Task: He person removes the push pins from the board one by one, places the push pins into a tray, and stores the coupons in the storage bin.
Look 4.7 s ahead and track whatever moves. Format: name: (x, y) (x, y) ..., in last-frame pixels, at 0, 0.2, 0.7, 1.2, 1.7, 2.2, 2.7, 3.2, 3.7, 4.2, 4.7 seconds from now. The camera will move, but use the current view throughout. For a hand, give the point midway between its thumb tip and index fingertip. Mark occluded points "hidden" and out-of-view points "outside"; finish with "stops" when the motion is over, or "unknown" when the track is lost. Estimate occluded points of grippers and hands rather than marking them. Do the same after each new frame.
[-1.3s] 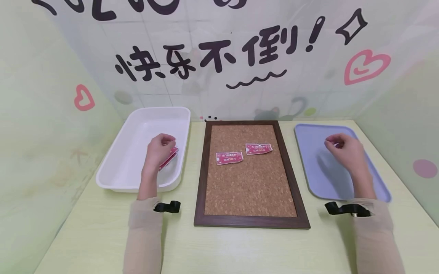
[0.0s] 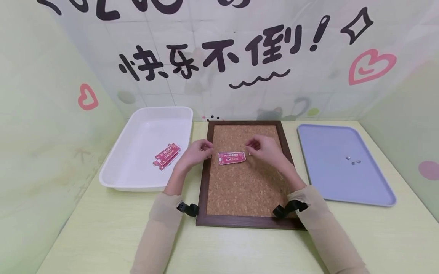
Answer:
pink coupon: (232, 158) (232, 158) (232, 158) (231, 158) (231, 158) (231, 158) (231, 158) (232, 158) (233, 159) (226, 152) (207, 145)
silver push pin: (232, 155) (232, 155) (232, 154) (232, 154) (232, 154) (232, 153) (233, 154) (233, 154) (245, 151) (269, 144) (297, 141)
left hand: (214, 149) (216, 152) (220, 154) (221, 157) (221, 159) (221, 159) (221, 159) (220, 159) (218, 160) (214, 153) (194, 147)
right hand: (248, 147) (241, 150) (234, 154) (233, 154) (233, 155) (233, 155) (233, 155) (235, 155) (248, 151) (270, 145) (300, 142)

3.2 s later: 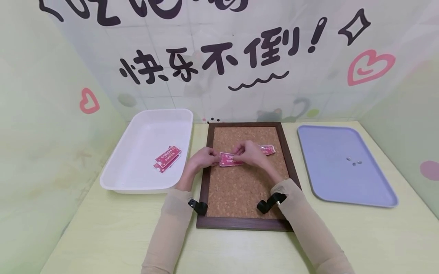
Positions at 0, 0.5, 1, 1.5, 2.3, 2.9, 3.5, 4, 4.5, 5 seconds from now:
pink coupon: (231, 159) (232, 160) (226, 154) (206, 146) (176, 146) (166, 150) (163, 155) stops
silver push pin: (233, 155) (245, 152) (268, 145) (297, 142) (340, 150) (343, 158) (342, 161) stops
left hand: (219, 161) (218, 162) (214, 155) (194, 149) (164, 152) (155, 155) (151, 160) (150, 161) (149, 154) (150, 147)
right hand: (235, 156) (248, 153) (270, 146) (300, 143) (344, 150) (349, 159) (348, 161) (352, 160) (348, 153) (334, 146)

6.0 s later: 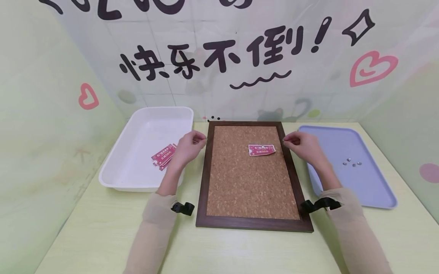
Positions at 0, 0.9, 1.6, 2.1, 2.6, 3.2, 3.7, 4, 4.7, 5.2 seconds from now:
silver push pin: (263, 147) (263, 147) (262, 146) (261, 146) (262, 146) (262, 146) (262, 146) (262, 146) (273, 144) (285, 140)
left hand: (206, 140) (239, 149) (250, 149) (250, 150) (251, 150) (251, 151) (251, 151) (252, 151) (250, 151) (247, 152)
right hand: (287, 142) (265, 146) (265, 145) (265, 146) (264, 146) (264, 146) (264, 146) (265, 146) (275, 145) (288, 142)

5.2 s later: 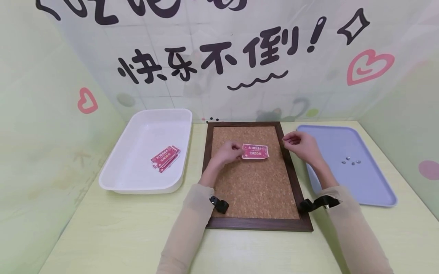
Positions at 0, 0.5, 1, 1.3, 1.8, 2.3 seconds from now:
pink coupon: (255, 151) (241, 145) (212, 140) (194, 143) (175, 148) (165, 156)
silver push pin: (283, 140) (298, 139) (322, 141) (336, 146) (346, 158) (347, 164)
left hand: (245, 153) (230, 146) (200, 144) (182, 147) (163, 153) (154, 161)
right hand: (286, 142) (302, 142) (326, 143) (341, 148) (351, 160) (352, 167)

